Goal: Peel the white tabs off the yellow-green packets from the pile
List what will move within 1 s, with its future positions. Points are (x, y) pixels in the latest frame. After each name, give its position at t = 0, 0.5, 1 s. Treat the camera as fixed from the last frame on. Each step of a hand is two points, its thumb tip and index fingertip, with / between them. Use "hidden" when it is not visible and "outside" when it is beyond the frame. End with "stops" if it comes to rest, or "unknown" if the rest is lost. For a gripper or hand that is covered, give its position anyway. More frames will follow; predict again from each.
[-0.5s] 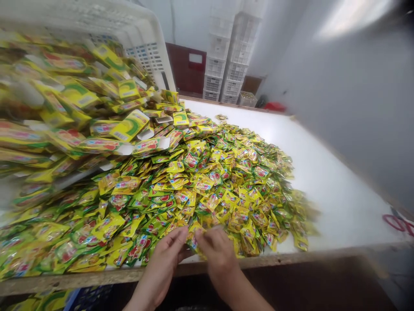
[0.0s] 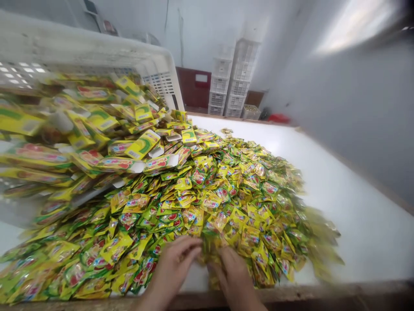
yellow-green carton with white tab: (161, 162) (155, 163) (208, 247)
small bunch of yellow-green sachets: (210, 247) (217, 256) (220, 240)
left hand: (201, 246)/(205, 243) (160, 167)/(162, 158) (211, 254)/(209, 236)
right hand: (213, 264)/(212, 261) (218, 264)/(217, 259) (218, 240)/(216, 237)

